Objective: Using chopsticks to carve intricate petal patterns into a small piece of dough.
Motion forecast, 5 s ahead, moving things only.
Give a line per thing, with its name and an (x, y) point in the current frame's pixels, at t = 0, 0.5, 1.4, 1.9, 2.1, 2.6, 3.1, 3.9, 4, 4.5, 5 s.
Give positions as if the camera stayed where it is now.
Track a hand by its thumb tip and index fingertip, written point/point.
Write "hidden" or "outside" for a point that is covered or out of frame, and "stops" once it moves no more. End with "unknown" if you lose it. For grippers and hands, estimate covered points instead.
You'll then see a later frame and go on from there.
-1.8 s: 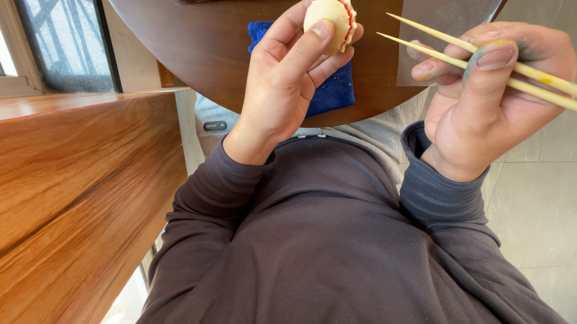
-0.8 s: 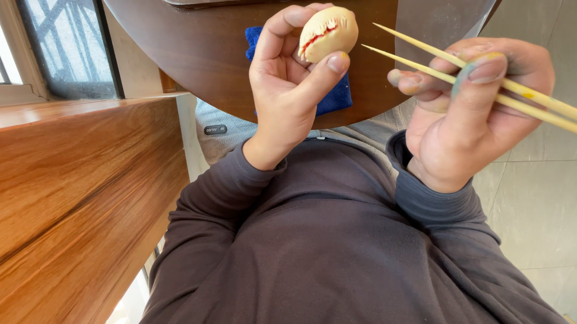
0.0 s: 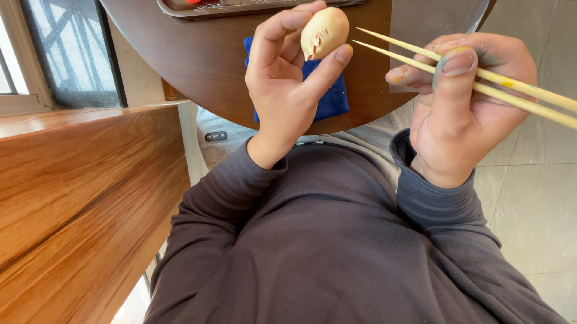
cream dough ball with red filling: (325, 32) (314, 26) (343, 75) (299, 50) (296, 48) (311, 48) (311, 48) (311, 51) (311, 51) (312, 53) (312, 57)
pair of pointed bamboo chopsticks: (476, 78) (460, 82) (477, 103) (475, 75) (477, 79) (454, 98) (447, 109) (443, 114) stops
left hand: (344, 52)/(308, 20) (342, 39)/(295, 21) (370, 98)/(320, 64) (326, 61)/(279, 42) (324, 54)/(276, 46) (347, 50)/(292, 55) (346, 50)/(291, 59) (349, 53)/(290, 63) (349, 52)/(290, 62) (350, 56)/(290, 65) (350, 60)/(288, 70)
right hand: (461, 50)/(448, 51) (437, 51)/(427, 52) (371, 73)/(375, 83) (416, 43)/(409, 59) (443, 45)/(430, 62) (437, 69)/(416, 82) (428, 80)/(418, 85) (423, 84)/(417, 81) (423, 84)/(418, 80) (418, 83)/(417, 78) (425, 79)/(415, 83)

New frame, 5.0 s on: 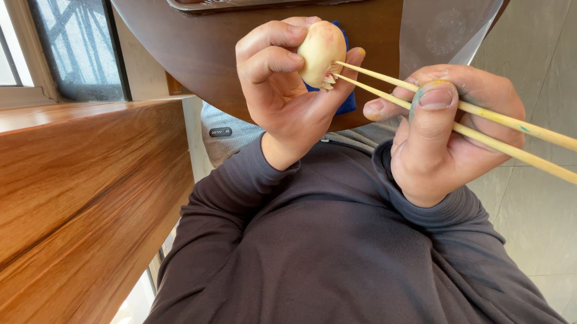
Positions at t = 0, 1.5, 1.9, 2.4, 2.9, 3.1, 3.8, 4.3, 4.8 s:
cream dough ball with red filling: (322, 55) (326, 59) (326, 59) (327, 60) (327, 60) (327, 59) (341, 43) (334, 37) (259, 26)
pair of pointed bamboo chopsticks: (458, 116) (461, 126) (461, 129) (464, 128) (465, 130) (465, 131) (510, 88) (509, 77) (405, 20)
left hand: (360, 58)/(296, 68) (365, 66)/(300, 72) (366, 65)/(302, 71) (365, 66)/(303, 72) (365, 65)/(303, 71) (366, 63)/(305, 69) (344, 58)/(336, 18) (337, 54)/(324, 18) (261, 37)/(253, 12)
right hand: (439, 80)/(427, 83) (438, 92)/(421, 99) (437, 92)/(413, 105) (443, 93)/(418, 106) (445, 97)/(430, 100) (446, 100)/(435, 100) (535, 65)/(504, 68) (536, 57)/(506, 59) (381, 13)/(382, 20)

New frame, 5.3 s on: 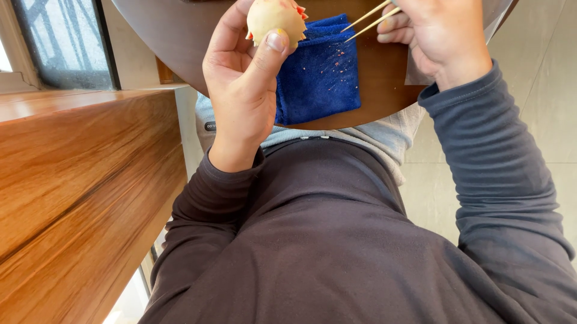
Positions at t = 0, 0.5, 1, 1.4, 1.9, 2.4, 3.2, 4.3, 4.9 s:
cream dough ball with red filling: (276, 22) (289, 24) (287, 27) (289, 26) (295, 26) (301, 22) (381, 26) (387, 42) (385, 42)
pair of pointed bamboo chopsticks: (406, 2) (402, 2) (406, 0) (413, 1) (414, 5) outside (476, 123) (467, 133) (466, 135)
left hand: (281, 35)/(272, 3) (294, 37)/(279, 3) (294, 40)/(281, 3) (296, 41)/(278, 4) (302, 45)/(281, 5) (314, 43)/(286, 7) (400, 34)/outside (396, 45)/(382, 15) (395, 46)/(381, 13)
right hand: outside outside outside/(393, 1) outside/(405, 1) (393, 3)/(387, 15) outside (480, 116)/(493, 106) (468, 126)/(482, 117) (465, 122)/(480, 117)

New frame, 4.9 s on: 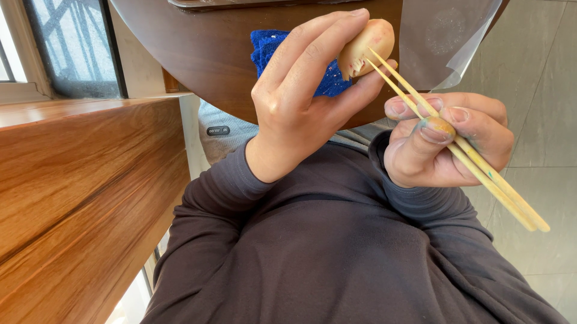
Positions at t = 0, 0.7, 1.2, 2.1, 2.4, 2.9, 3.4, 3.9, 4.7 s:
cream dough ball with red filling: (367, 48) (366, 49) (366, 50) (367, 51) (366, 52) (364, 50) (353, 47) (310, 16) (326, 15)
pair of pointed bamboo chopsticks: (445, 132) (450, 136) (447, 134) (447, 138) (446, 137) (455, 139) (478, 96) (465, 75) (494, 71)
left hand: (377, 51)/(359, 21) (381, 54)/(358, 21) (379, 54)/(356, 24) (382, 57)/(357, 28) (381, 57)/(356, 28) (382, 55)/(353, 24) (373, 56)/(347, 23) (313, 21)/(303, 4) (335, 35)/(314, 1)
right hand: (443, 120)/(457, 115) (449, 127)/(465, 121) (443, 120)/(458, 117) (446, 127)/(461, 121) (444, 123)/(458, 120) (456, 127)/(471, 119) (417, 74)/(421, 81) (406, 47)/(406, 60) (461, 38)/(458, 53)

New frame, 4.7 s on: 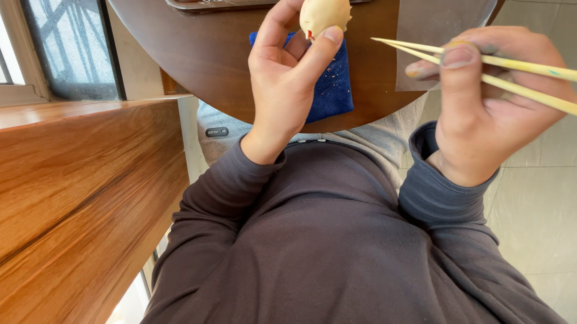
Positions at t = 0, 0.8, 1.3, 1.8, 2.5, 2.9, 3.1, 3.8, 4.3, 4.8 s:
cream dough ball with red filling: (325, 14) (336, 18) (338, 20) (337, 20) (338, 21) (338, 23) (338, 24) (340, 28) (343, 31) (345, 34)
pair of pointed bamboo chopsticks: (491, 69) (482, 92) (465, 99) (455, 106) (452, 108) (450, 107) (452, 108) (458, 113) (465, 114) (469, 115)
left hand: (334, 34)/(313, 1) (356, 33)/outside (362, 33)/(317, 5) (364, 33)/(315, 6) (364, 35)/(314, 7) (365, 36)/(314, 7) (365, 37)/(313, 9) (367, 44)/(314, 15) (371, 48)/(317, 22) (372, 52)/(322, 26)
right hand: (459, 37)/(456, 52) (477, 65)/(475, 64) (449, 71)/(453, 66) (432, 74)/(444, 69) (430, 75)/(439, 70) (429, 74)/(439, 69) (431, 74)/(440, 68) (441, 78)/(445, 75) (449, 77)/(442, 74) (452, 79)/(448, 76)

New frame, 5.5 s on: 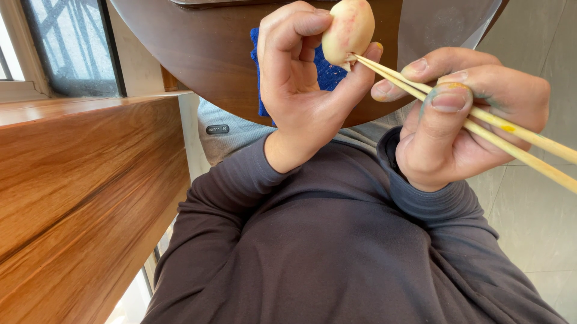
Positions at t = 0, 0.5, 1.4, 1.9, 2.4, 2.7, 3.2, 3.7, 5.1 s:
cream dough ball with red filling: (348, 33) (348, 33) (348, 30) (291, 19) (267, 29) (267, 30) (271, 31) (280, 34) (292, 36)
pair of pointed bamboo chopsticks: (474, 120) (469, 128) (470, 135) (512, 54) (392, 24) (370, 21) (407, 49) (403, 40) (406, 8)
left hand: (375, 52)/(327, 27) (376, 51)/(327, 25) (375, 48)/(327, 20) (298, 32)/(281, 8) (273, 43)/(254, 12) (274, 44)/(255, 14) (278, 46)/(259, 13) (288, 50)/(269, 15) (301, 53)/(281, 16)
right hand: (451, 85)/(457, 78) (443, 100)/(442, 95) (454, 106)/(465, 97) (513, 30)/(494, 37) (375, 17)/(376, 23) (348, 19)/(350, 24) (382, 46)/(381, 52) (376, 39)/(378, 47) (386, 7)/(391, 9)

